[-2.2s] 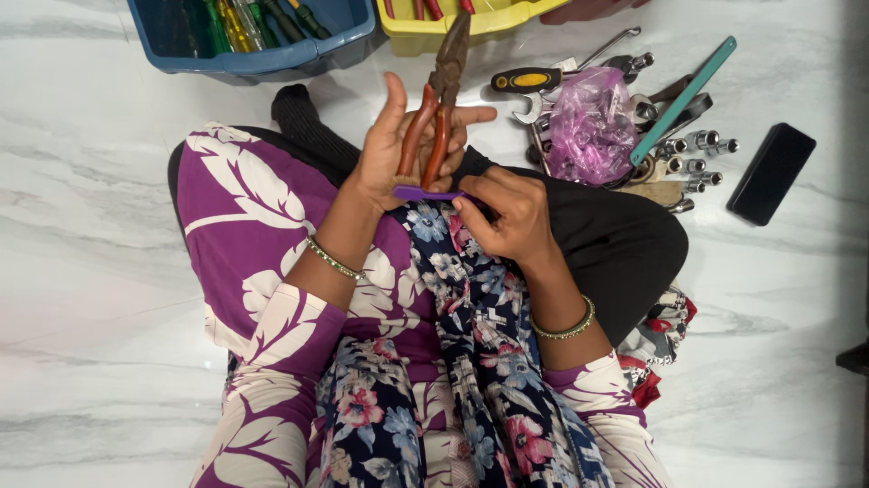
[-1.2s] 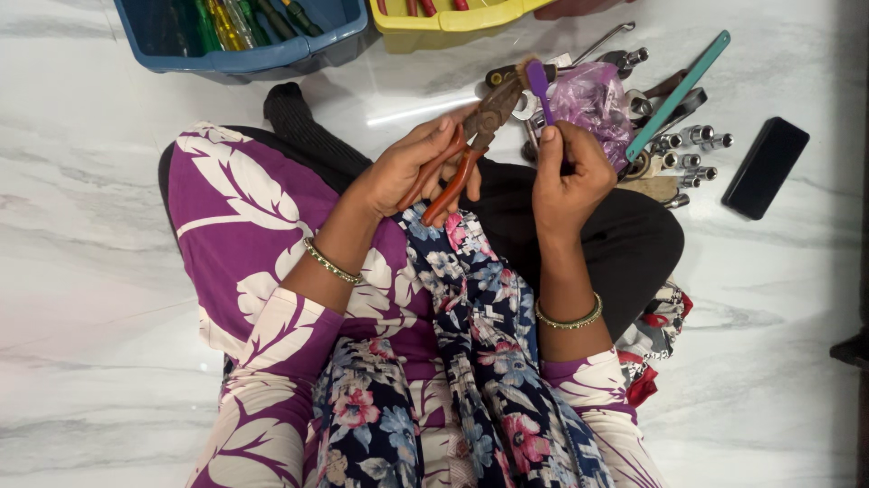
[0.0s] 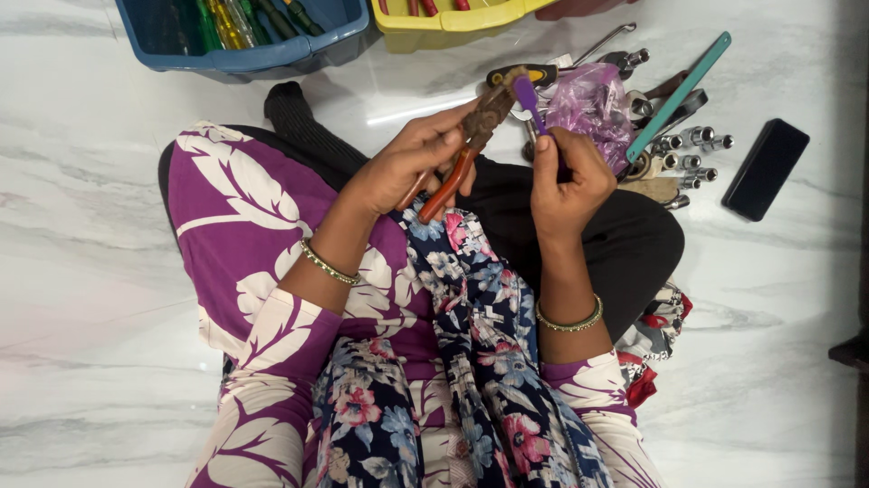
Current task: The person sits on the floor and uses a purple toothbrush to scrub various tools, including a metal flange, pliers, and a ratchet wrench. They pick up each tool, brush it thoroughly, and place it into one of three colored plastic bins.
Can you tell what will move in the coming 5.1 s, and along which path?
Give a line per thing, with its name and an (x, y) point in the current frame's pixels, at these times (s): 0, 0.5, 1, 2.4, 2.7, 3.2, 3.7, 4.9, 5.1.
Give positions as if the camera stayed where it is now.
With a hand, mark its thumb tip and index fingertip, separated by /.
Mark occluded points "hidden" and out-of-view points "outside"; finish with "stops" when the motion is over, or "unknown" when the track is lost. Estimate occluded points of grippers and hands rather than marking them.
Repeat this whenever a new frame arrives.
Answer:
rusty pliers with orange-red handles: (471, 138) (465, 120) (456, 104) (446, 97) (452, 105) (447, 101) (476, 144) (459, 133) (461, 132)
purple toothbrush: (545, 136) (511, 142) (518, 140) (534, 139) (523, 149) (524, 148) (547, 139) (524, 154) (527, 155)
left hand: (458, 128)/(489, 98) (460, 152)/(468, 90) (453, 138)/(453, 74) (444, 126)/(448, 53) (449, 129)/(457, 58) (456, 123)/(464, 83) (464, 135)/(482, 162) (433, 107)/(479, 71) (433, 102)/(482, 68)
right hand: (541, 135)/(547, 132) (512, 143)/(518, 138) (519, 141)/(528, 136) (532, 141)/(547, 135) (525, 147)/(536, 142) (523, 146)/(533, 142) (546, 137)/(552, 136) (522, 152)/(527, 146) (526, 151)/(531, 145)

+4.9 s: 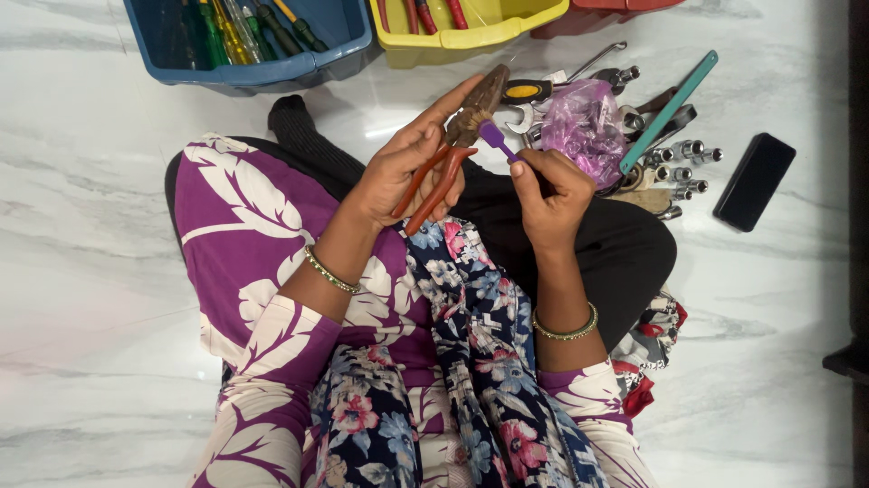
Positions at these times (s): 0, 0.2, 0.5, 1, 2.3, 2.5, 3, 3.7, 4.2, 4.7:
rusty pliers with orange-red handles: (455, 142) (457, 142) (450, 131) (447, 126) (440, 114) (454, 129) (450, 125) (458, 139) (466, 149) (461, 144)
purple toothbrush: (517, 163) (520, 164) (536, 157) (526, 161) (500, 174) (512, 160) (504, 163) (505, 166) (541, 139) (525, 153)
left hand: (430, 117)/(474, 83) (430, 112)/(477, 80) (424, 105)/(470, 68) (429, 109)/(456, 57) (410, 108)/(438, 45) (428, 115)/(458, 60) (446, 117)/(453, 59) (475, 182)/(473, 79) (475, 192)/(483, 88) (479, 185)/(475, 87)
right hand: (516, 161)/(521, 155) (520, 160)/(524, 154) (533, 154)/(531, 153) (522, 156)/(526, 155) (498, 174)/(507, 170) (511, 158)/(519, 156) (504, 162)/(518, 157) (510, 162)/(518, 160) (540, 141)/(547, 140) (528, 151)/(534, 149)

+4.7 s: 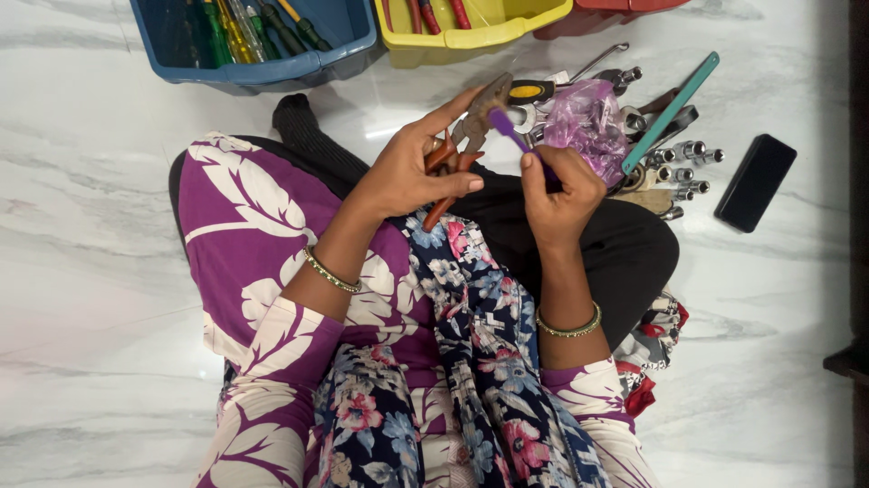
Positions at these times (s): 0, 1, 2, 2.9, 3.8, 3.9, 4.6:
rusty pliers with orange-red handles: (464, 144) (451, 147) (460, 163) (451, 150) (451, 151) (450, 153) (447, 160)
purple toothbrush: (528, 153) (507, 166) (529, 149) (506, 160) (492, 153) (491, 153) (484, 155)
left hand: (482, 185)/(479, 87) (446, 153)/(494, 111) (459, 119)/(490, 141) (440, 104)/(476, 104) (442, 104)/(461, 117) (441, 103)/(457, 123) (443, 103)/(459, 103)
right hand: (531, 151)/(536, 150) (505, 163)/(510, 159) (517, 153)/(519, 156) (447, 183)/(457, 173) (448, 183)/(449, 177) (445, 185)/(449, 177) (448, 188)/(455, 184)

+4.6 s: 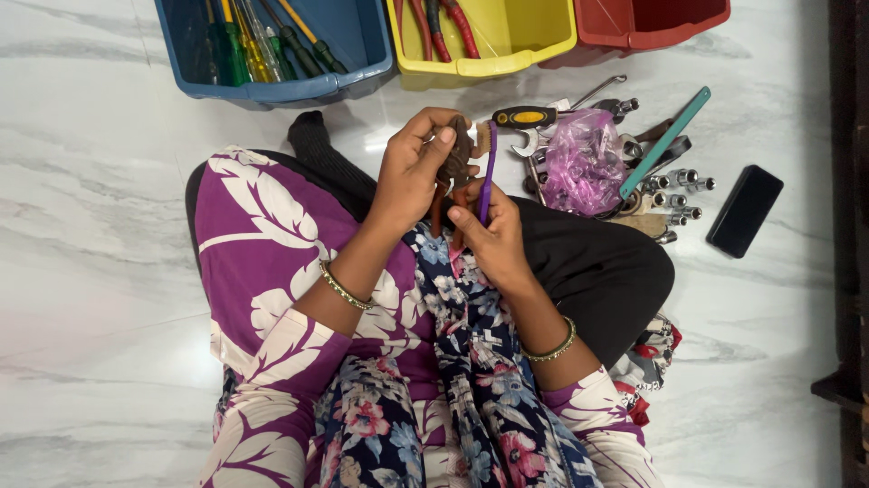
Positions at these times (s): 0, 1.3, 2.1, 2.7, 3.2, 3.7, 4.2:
rusty pliers with orange-red handles: (454, 180) (463, 173) (445, 165) (449, 162) (451, 167) (428, 146) (428, 145)
purple toothbrush: (489, 176) (526, 160) (482, 186) (477, 184) (504, 170) (489, 179) (475, 184)
left hand: (452, 128)/(466, 127) (452, 133)/(486, 163) (420, 117)/(471, 140) (397, 120)/(477, 136) (403, 121)/(478, 135) (374, 102)/(464, 112) (378, 100)/(467, 113)
right hand: (453, 207)/(459, 203) (526, 169)/(529, 162) (487, 189)/(493, 183) (484, 189)/(488, 181) (505, 176)/(510, 167) (492, 184)/(496, 175) (478, 189)/(488, 178)

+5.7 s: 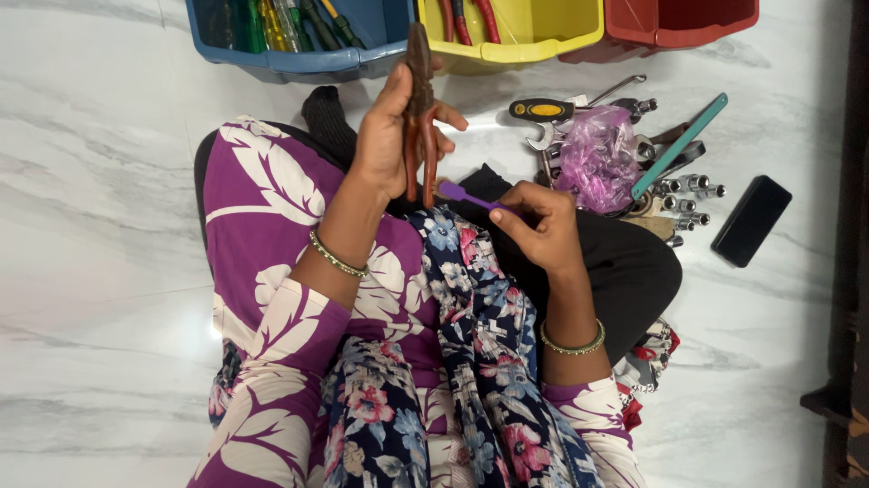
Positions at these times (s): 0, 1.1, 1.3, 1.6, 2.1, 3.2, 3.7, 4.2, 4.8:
rusty pliers with orange-red handles: (421, 113) (456, 146) (469, 157) (494, 146) outside outside (506, 20) stops
purple toothbrush: (492, 206) (516, 176) (510, 166) (558, 156) outside outside outside outside (772, 158)
left hand: (396, 63)/(442, 59) (455, 101)/(483, 95) (476, 126)/(478, 104) (490, 161)/(489, 100) outside outside outside outside (710, 161)/(708, 145)
right hand: (495, 209)/(504, 211) (485, 194)/(496, 185) (467, 194)/(480, 182) (503, 172)/(509, 160) outside outside outside outside (730, 156)/(726, 146)

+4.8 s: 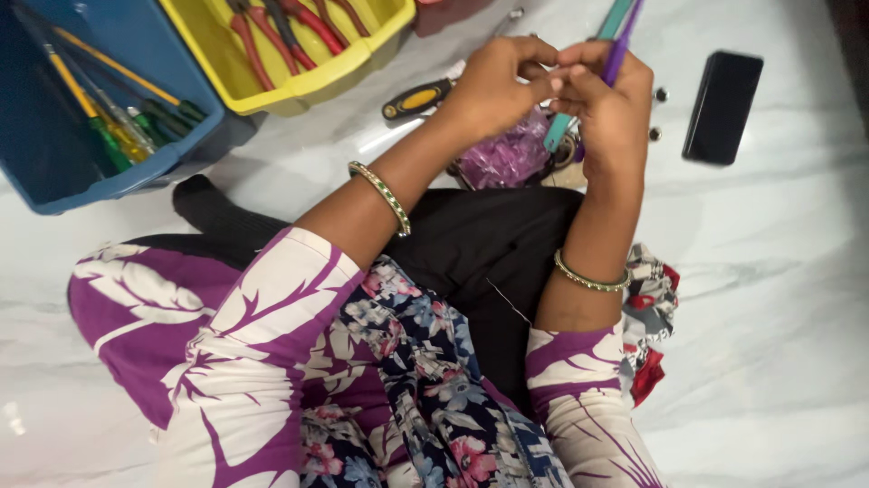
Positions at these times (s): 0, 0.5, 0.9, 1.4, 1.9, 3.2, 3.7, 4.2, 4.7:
purple toothbrush: (621, 49) (558, 67) (581, 66) (578, 67) (587, 69) (540, 69) (505, 87) (515, 86) (513, 85)
ratchet wrench with black and yellow handle: (441, 91) (441, 91) (457, 79) (461, 81) (466, 72) (414, 145) (397, 157) stops
left hand: (560, 81)/(557, 61) (529, 82)/(532, 63) (434, 95)/(439, 82) (437, 108)/(430, 85) (429, 94)/(432, 78) (378, 204)/(361, 176) (368, 208)/(352, 182) stops
right hand: (575, 67)/(564, 58) (551, 77)/(553, 61) (566, 71)/(553, 65) (563, 68)/(550, 67) (575, 71)/(563, 64) (509, 64)/(493, 34) (478, 76)/(468, 65) (495, 78)/(483, 80) (489, 81)/(476, 75)

